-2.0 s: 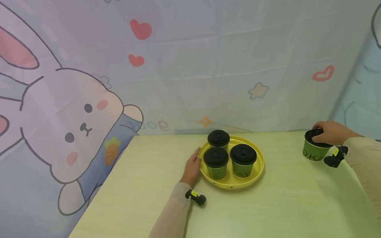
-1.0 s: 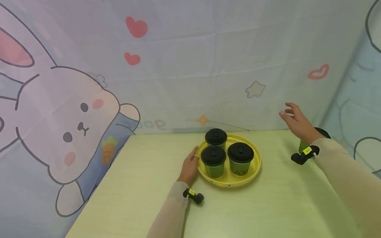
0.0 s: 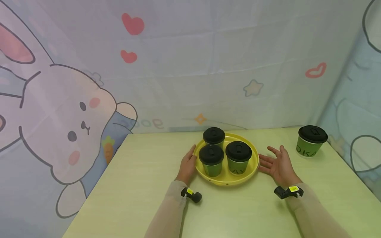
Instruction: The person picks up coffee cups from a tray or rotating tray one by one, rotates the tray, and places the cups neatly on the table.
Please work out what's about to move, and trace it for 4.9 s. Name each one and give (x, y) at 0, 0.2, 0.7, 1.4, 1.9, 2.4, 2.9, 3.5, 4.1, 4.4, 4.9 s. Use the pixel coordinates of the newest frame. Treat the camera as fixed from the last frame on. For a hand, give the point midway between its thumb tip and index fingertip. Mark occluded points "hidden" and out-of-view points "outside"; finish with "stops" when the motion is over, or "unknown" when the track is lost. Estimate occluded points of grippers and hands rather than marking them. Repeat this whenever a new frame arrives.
green coffee cup with black lid: (214, 138) (214, 138) (214, 138) (214, 138) (214, 138) (215, 138) (217, 137) (222, 136) stops
green coffee cup with black lid: (211, 160) (211, 160) (211, 160) (211, 160) (211, 160) (210, 158) (207, 155) (204, 150) stops
green coffee cup with black lid: (238, 157) (238, 157) (238, 157) (238, 157) (238, 157) (238, 157) (234, 159) (228, 161) stops
left hand: (193, 147) (193, 147) (191, 138) (239, 165) (238, 177) (235, 177) (228, 178) (215, 177) (214, 175) (218, 177) (240, 184)

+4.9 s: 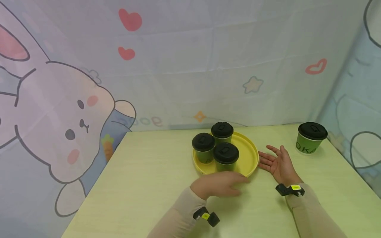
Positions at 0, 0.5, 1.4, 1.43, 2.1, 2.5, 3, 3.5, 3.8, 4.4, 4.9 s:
green coffee cup with black lid: (222, 133) (222, 133) (224, 133) (224, 133) (228, 135) (231, 136) (233, 138) stops
green coffee cup with black lid: (204, 147) (204, 147) (204, 146) (204, 146) (204, 141) (206, 136) (208, 133) (210, 131) stops
green coffee cup with black lid: (226, 157) (226, 157) (224, 157) (224, 157) (219, 155) (215, 153) (212, 152) stops
left hand: (240, 182) (246, 175) (239, 175) (238, 174) (232, 175) (223, 175) (215, 174) (211, 173) (209, 172) (195, 160) (193, 144)

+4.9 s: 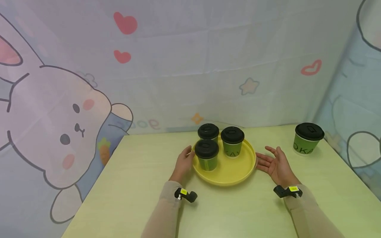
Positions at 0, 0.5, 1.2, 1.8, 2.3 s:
green coffee cup with black lid: (232, 141) (232, 141) (230, 142) (232, 141) (249, 129)
right hand: (264, 145) (252, 119) (223, 129) (223, 132) (240, 119)

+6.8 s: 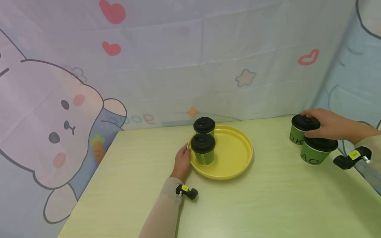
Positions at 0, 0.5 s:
right hand: (293, 124) (265, 123)

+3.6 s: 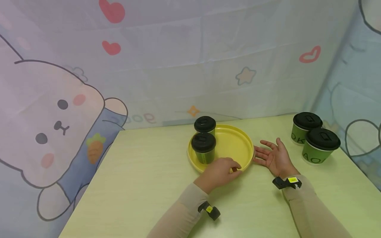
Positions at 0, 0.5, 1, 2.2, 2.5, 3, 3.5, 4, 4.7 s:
green coffee cup with black lid: (205, 126) (206, 125) (209, 126) (212, 126) (212, 126) (213, 126) (216, 126) stops
green coffee cup with black lid: (204, 147) (203, 146) (202, 144) (202, 143) (202, 143) (201, 142) (201, 140) stops
left hand: (236, 168) (233, 170) (227, 172) (235, 167) (237, 169) (232, 170) (227, 171) (223, 172) (234, 170)

